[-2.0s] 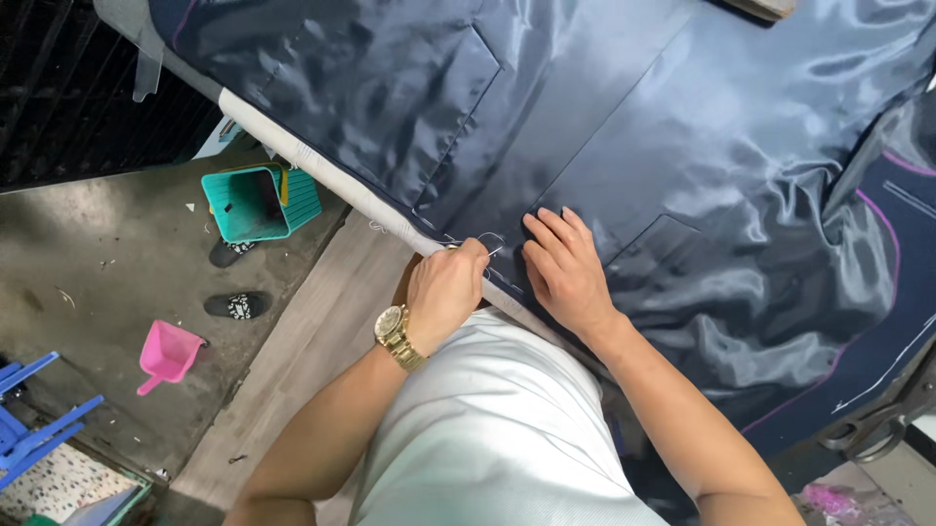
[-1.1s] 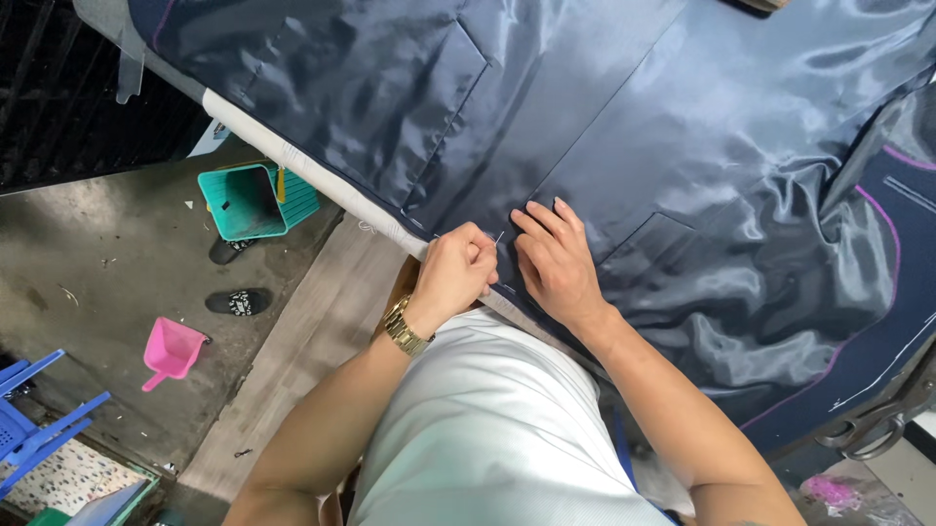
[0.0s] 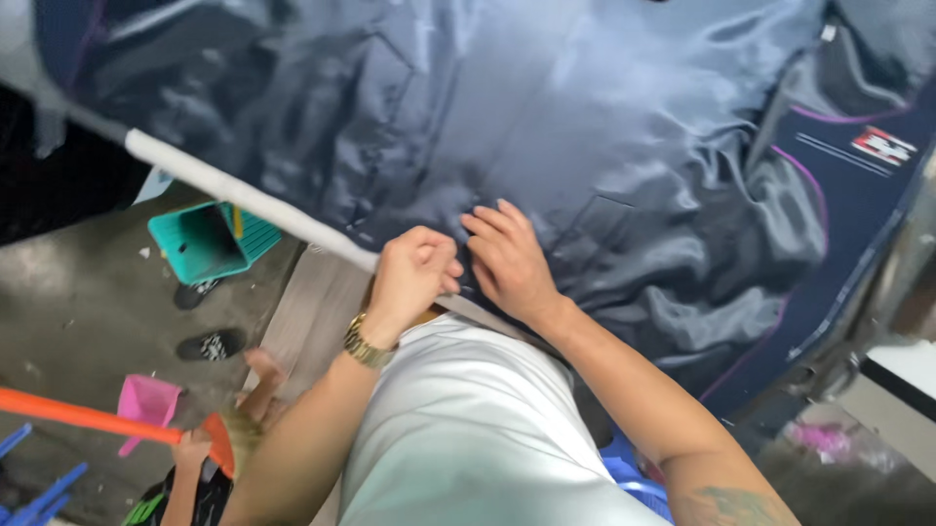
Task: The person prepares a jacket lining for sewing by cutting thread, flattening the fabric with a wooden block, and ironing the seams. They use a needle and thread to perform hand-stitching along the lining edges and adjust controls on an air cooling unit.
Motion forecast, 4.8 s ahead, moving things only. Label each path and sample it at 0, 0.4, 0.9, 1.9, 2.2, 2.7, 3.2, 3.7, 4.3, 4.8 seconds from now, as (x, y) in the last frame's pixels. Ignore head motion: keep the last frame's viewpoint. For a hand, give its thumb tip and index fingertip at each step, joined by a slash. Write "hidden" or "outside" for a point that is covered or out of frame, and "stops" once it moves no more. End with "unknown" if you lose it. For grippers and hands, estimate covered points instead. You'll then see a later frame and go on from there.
sewing needle with white thread: (458, 248) (460, 244) (467, 237) (485, 195) (465, 207) (439, 212) (427, 214) (424, 206) stops
left hand: (447, 248)/(454, 248) (453, 242)/(456, 245) (449, 247)/(452, 249) (455, 221)/(461, 208) (461, 216)/(469, 215) (430, 213)/(430, 209) outside outside outside (80, 142)/(94, 140)
right hand: (469, 250)/(469, 243) (473, 249)/(473, 240) (480, 237)/(475, 227) (496, 193)/(505, 160) (470, 215)/(476, 182) (430, 231)/(434, 224) (433, 215)/(434, 210) (434, 208)/(435, 200) (432, 215)/(434, 204) (436, 216)/(439, 208)

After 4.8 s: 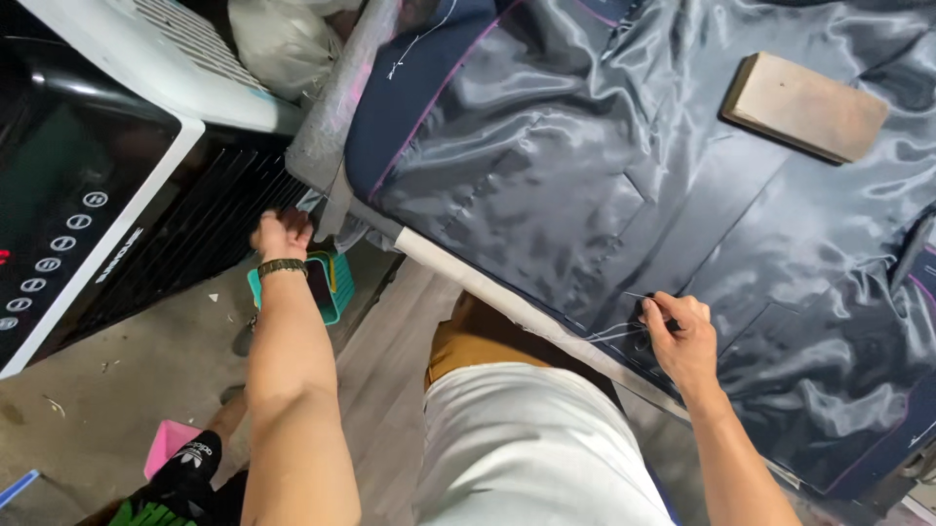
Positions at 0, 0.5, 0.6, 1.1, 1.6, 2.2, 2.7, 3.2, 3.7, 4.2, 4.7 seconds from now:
left hand: (273, 208)/(281, 206) (270, 204)/(282, 196) (265, 213)/(279, 201) (265, 215)/(282, 204) (187, 283)/(169, 281) (83, 339)/outside (125, 289)/(27, 290) (131, 287)/(34, 288) (147, 264)/(57, 247) (145, 260)/(46, 252) (177, 266)/(136, 249)

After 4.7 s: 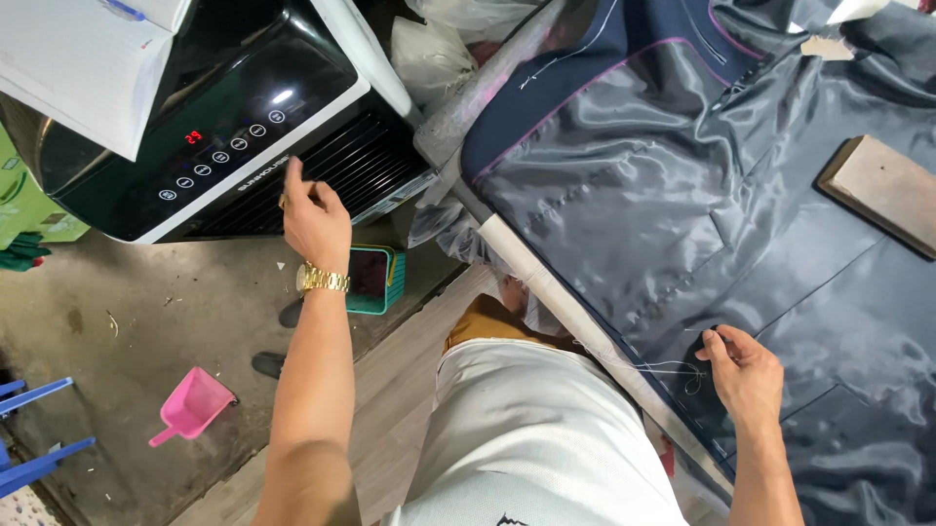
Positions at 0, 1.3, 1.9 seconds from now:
sewing needle with white thread: (696, 329) (745, 344) (754, 334)
left hand: (318, 188)/(298, 163) (733, 345)/(734, 332) (720, 376)/(712, 367)
right hand: (708, 332)/(705, 334) (754, 350)/(740, 351) (764, 345)/(748, 347)

